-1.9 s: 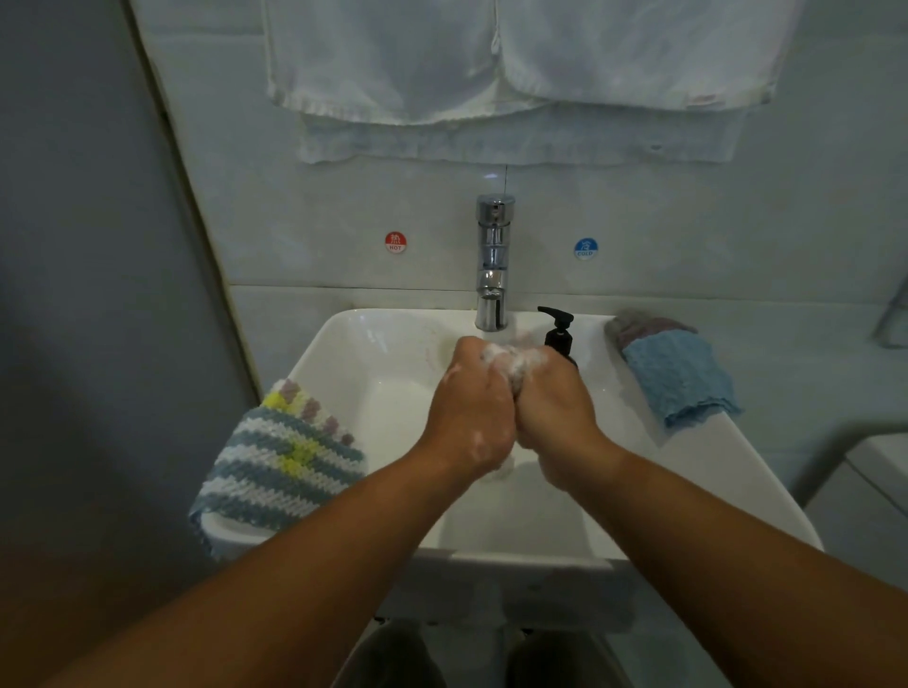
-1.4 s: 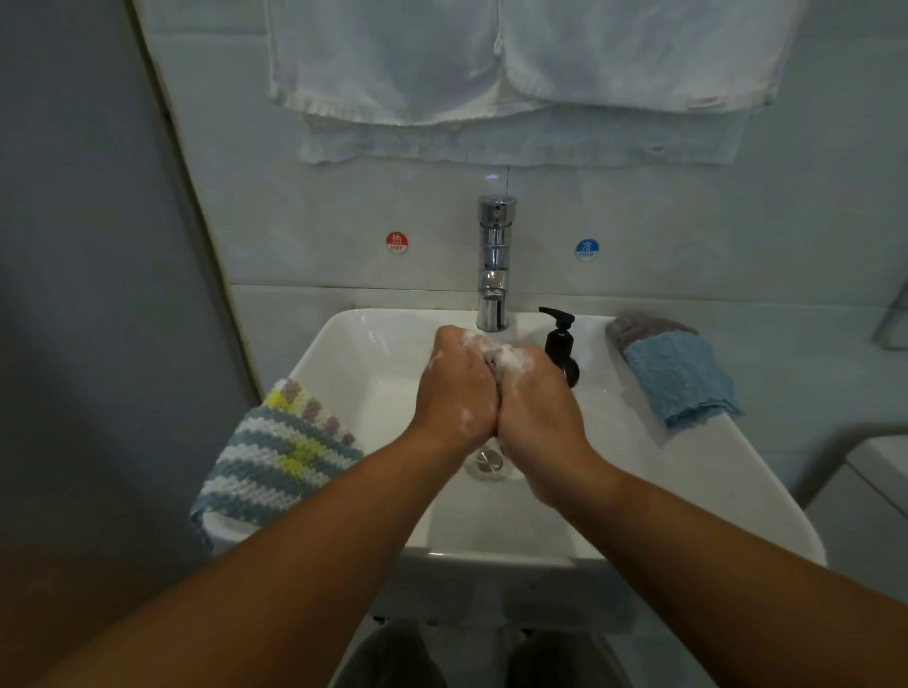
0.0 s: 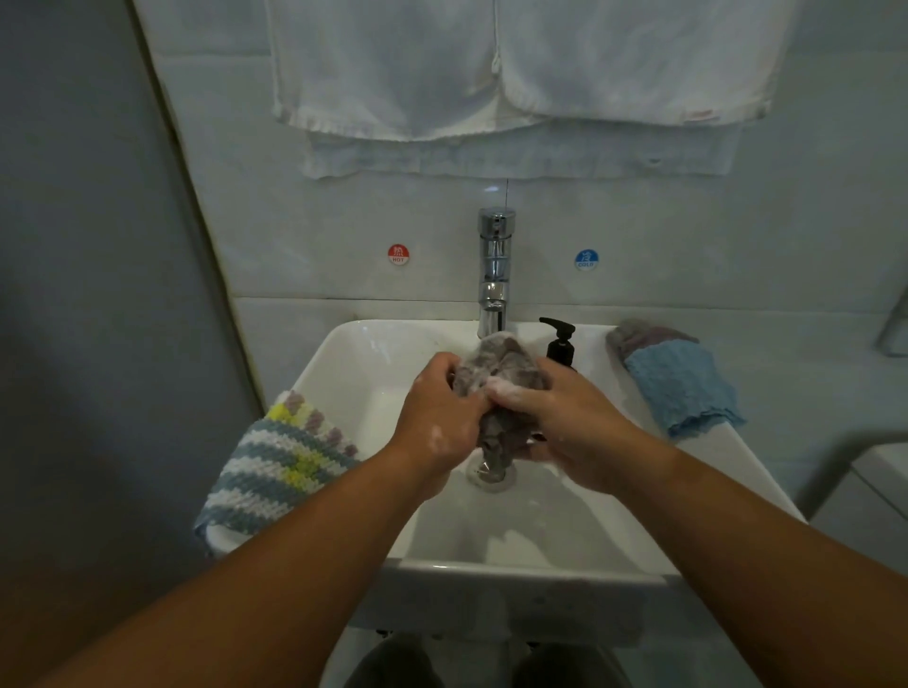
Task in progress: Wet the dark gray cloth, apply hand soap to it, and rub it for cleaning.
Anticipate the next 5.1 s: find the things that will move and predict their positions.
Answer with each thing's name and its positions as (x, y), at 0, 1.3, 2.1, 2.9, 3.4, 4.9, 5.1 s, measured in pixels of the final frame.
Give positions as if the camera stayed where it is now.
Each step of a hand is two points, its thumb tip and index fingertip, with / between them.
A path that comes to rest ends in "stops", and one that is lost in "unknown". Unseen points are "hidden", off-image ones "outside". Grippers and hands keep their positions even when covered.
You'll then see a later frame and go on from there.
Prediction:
dark gray cloth: (498, 393) (490, 381) (490, 383) (491, 383) (491, 379) (520, 373) (496, 375)
left hand: (499, 379)/(485, 373) (457, 347)/(471, 354) (459, 351)/(473, 356) (475, 353)/(480, 356) (463, 350)/(475, 350) (509, 351)/(518, 355) (468, 352)/(482, 358)
right hand: (487, 383)/(489, 368) (501, 366)/(493, 369) (498, 379)/(491, 386) (502, 379)/(494, 386) (504, 354)/(488, 369) (531, 339)/(511, 354) (503, 366)/(493, 373)

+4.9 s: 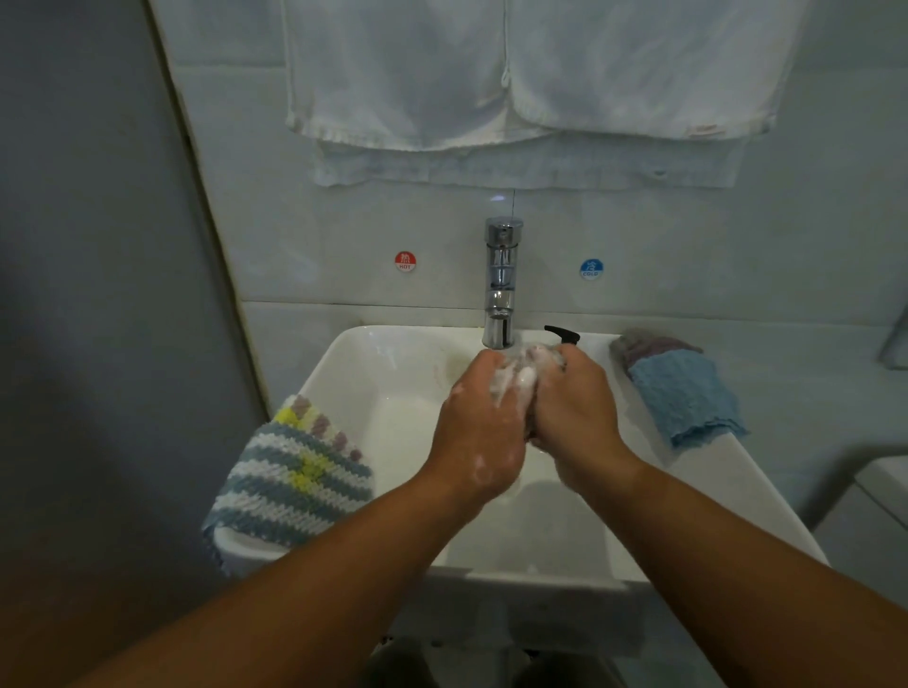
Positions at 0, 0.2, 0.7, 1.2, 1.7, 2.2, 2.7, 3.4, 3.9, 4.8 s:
dark gray cloth: (526, 380) (502, 382) (503, 382) (516, 379) (526, 392) (511, 395) (515, 388) (508, 398) (501, 390) (513, 393)
left hand: (516, 359)/(524, 362) (475, 359)/(489, 365) (483, 364)/(495, 366) (500, 373)/(516, 388) (513, 370)/(520, 370) (484, 365)/(500, 371) (496, 365)/(486, 359) (485, 372)/(478, 345) (458, 347)/(463, 332) (490, 361)/(510, 366)
right hand: (537, 347)/(517, 362) (509, 373)/(500, 381) (507, 367)/(496, 370) (526, 346)/(514, 357) (535, 359)/(512, 378) (506, 388)/(506, 394) (546, 343)/(534, 345) (543, 344)/(528, 362) (520, 356)/(508, 343) (513, 367)/(512, 372)

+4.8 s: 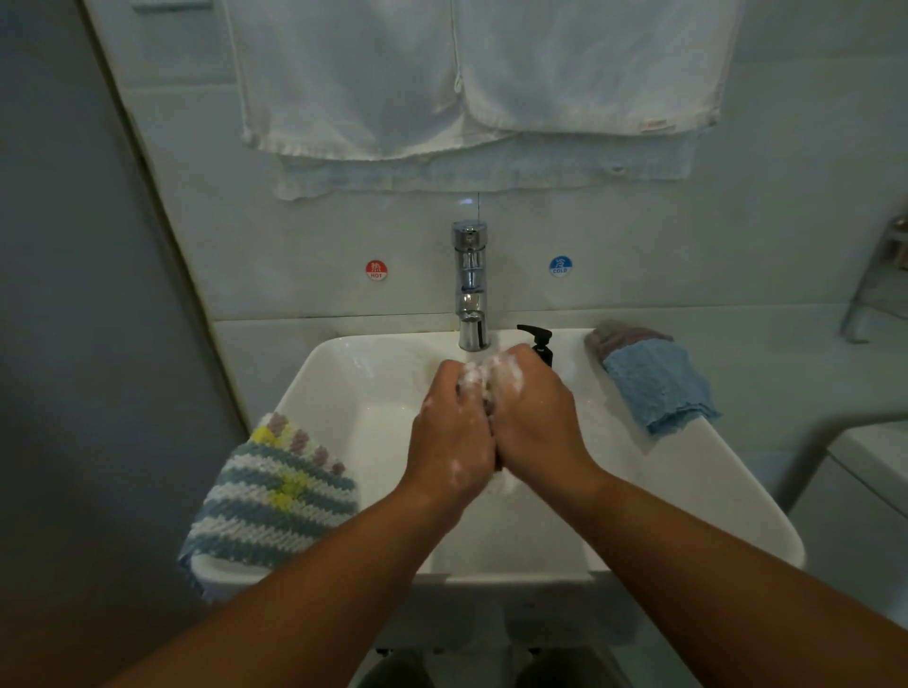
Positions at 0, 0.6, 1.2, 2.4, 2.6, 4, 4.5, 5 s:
dark gray cloth: (488, 394) (466, 384) (496, 397) (502, 399) (470, 396) (488, 382) (482, 405) (489, 387)
left hand: (462, 365)/(482, 368) (444, 352)/(460, 353) (471, 376)/(492, 388) (483, 378)/(502, 387) (448, 355)/(463, 360) (468, 361)/(480, 372) (488, 370)/(482, 360) (482, 362)/(481, 355)
right hand: (486, 369)/(485, 373) (467, 374)/(468, 380) (494, 363)/(492, 385) (501, 362)/(496, 369) (472, 390)/(473, 394) (492, 359)/(487, 368) (502, 357)/(495, 354) (491, 273)/(502, 253)

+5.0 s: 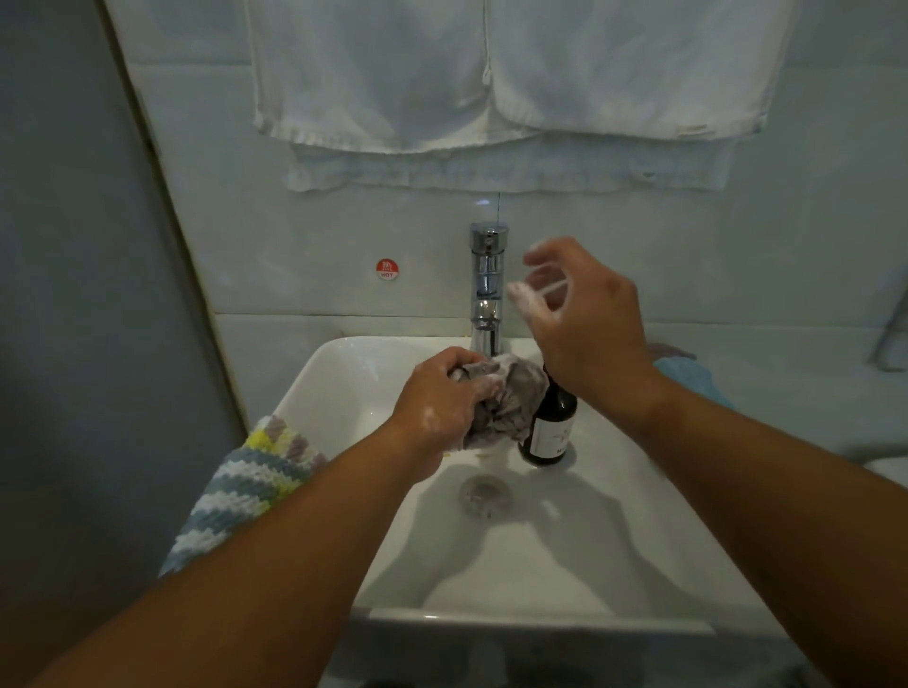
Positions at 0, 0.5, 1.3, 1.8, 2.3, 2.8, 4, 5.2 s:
dark gray cloth: (502, 400) (496, 415) (493, 412) (496, 412) (483, 414) (467, 407) (492, 387) (481, 421)
left hand: (496, 372)/(496, 365) (490, 389)/(488, 384) (481, 384)/(484, 382) (484, 384)/(485, 384) (471, 379)/(475, 377) (439, 363)/(445, 366) (487, 371)/(486, 367) (468, 384)/(478, 388)
right hand: (512, 279)/(525, 258) (484, 227)/(486, 219) (484, 208)/(484, 202) (502, 275)/(524, 248) (497, 386)/(506, 389) (477, 358)/(476, 368) (480, 367)/(486, 360) (484, 371)/(478, 378)

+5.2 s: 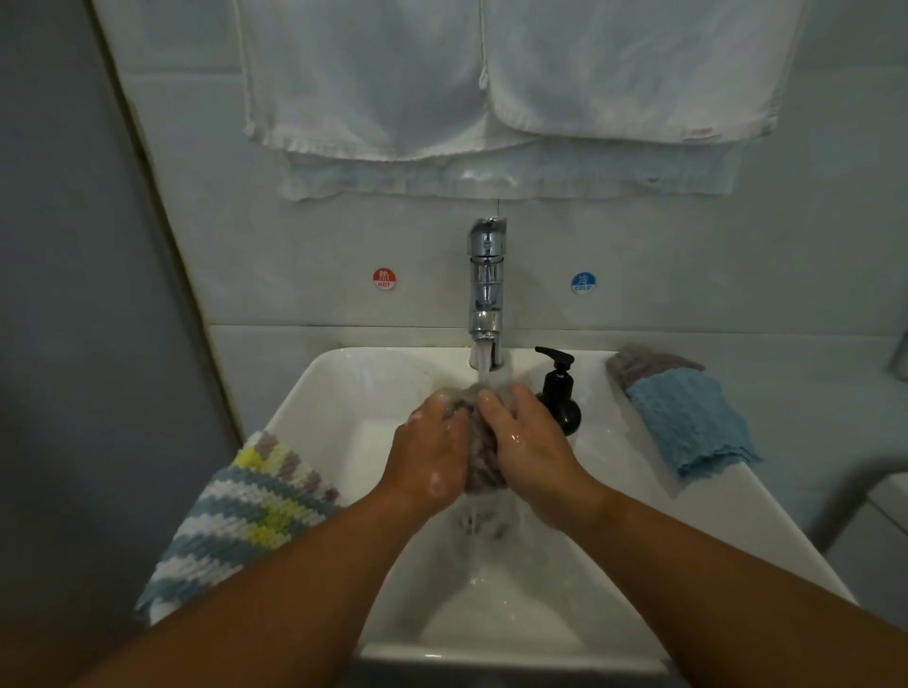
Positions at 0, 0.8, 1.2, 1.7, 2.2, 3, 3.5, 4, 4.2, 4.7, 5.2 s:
left hand: (466, 398)/(477, 402) (464, 404)/(464, 391) (447, 397)/(449, 393) (453, 399)/(459, 391) (481, 419)/(473, 386) (465, 400)/(473, 393) (494, 422)/(477, 382) (465, 386)/(474, 402) (493, 428)/(487, 397) (453, 378)/(478, 402) (446, 385)/(461, 400)
right hand: (483, 386)/(477, 392) (478, 396)/(489, 386) (463, 413)/(471, 386) (472, 401)/(476, 383) (490, 399)/(493, 371) (497, 375)/(486, 385) (496, 426)/(482, 369) (486, 385)/(467, 412) (496, 388)/(484, 397) (488, 379)/(466, 411) (480, 388)/(474, 392)

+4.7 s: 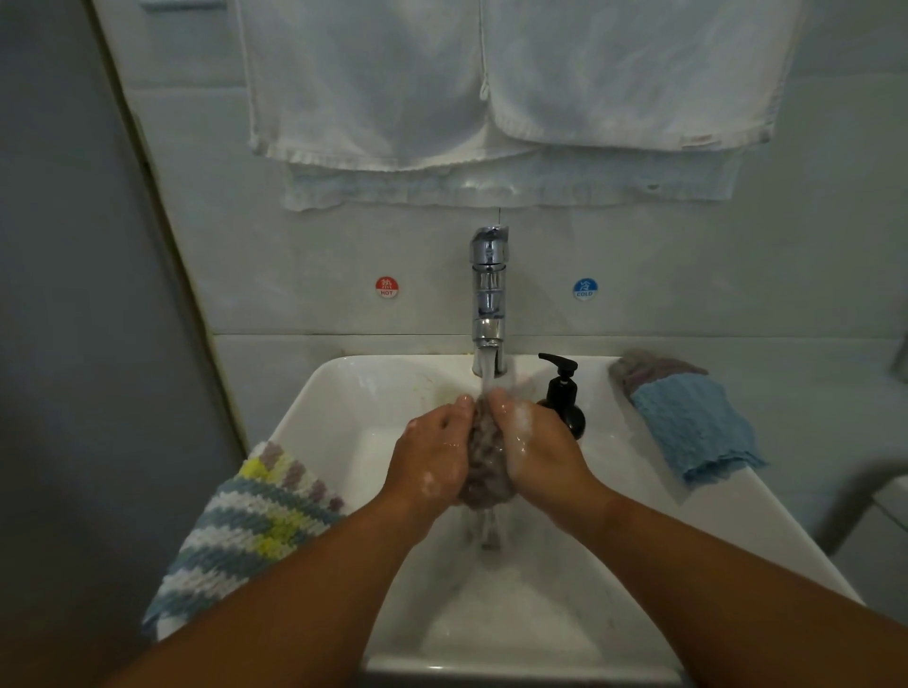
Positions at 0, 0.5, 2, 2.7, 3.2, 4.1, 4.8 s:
dark gray cloth: (485, 451) (484, 437) (484, 432) (478, 425) (486, 429) (485, 436) (488, 428)
left hand: (458, 386)/(483, 409) (451, 393)/(466, 408) (461, 405)/(467, 400) (457, 394)/(460, 400) (468, 406)/(477, 405) (473, 403)/(481, 404) (482, 412)/(480, 391)
right hand: (492, 387)/(471, 419) (485, 396)/(478, 400) (482, 422)/(487, 392) (482, 410)/(481, 387) (482, 416)/(486, 381) (487, 397)/(477, 397) (483, 421)/(477, 394)

